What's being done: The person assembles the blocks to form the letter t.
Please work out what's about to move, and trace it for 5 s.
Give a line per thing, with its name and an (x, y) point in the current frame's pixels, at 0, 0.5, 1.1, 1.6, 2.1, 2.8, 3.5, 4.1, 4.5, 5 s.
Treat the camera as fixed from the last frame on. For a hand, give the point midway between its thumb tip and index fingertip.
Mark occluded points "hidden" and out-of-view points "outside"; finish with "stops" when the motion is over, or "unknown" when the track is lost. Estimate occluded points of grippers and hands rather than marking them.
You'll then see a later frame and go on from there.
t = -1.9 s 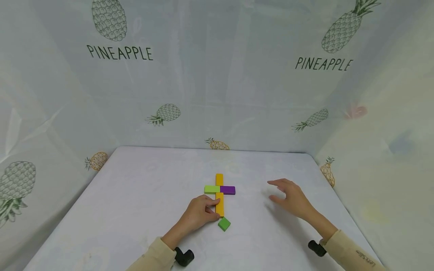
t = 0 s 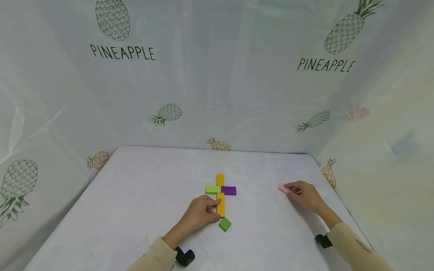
pink rectangular block: (286, 190) (284, 191) (276, 195) (267, 199) (262, 202) (253, 211) (246, 220) (242, 227) (240, 229) (240, 230)
right hand: (290, 193) (289, 193) (280, 198) (270, 203) (264, 207) (256, 216) (249, 225) (245, 231) (242, 234) (241, 235)

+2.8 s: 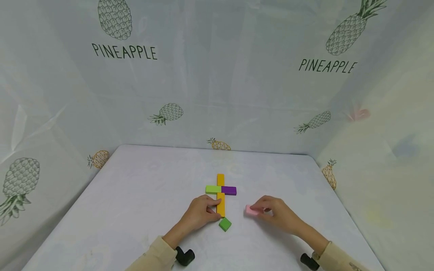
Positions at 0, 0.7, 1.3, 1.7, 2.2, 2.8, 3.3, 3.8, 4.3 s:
pink rectangular block: (253, 211) (247, 220) (243, 227) (241, 229) stops
right hand: (256, 215) (249, 225) (245, 231) (242, 234) stops

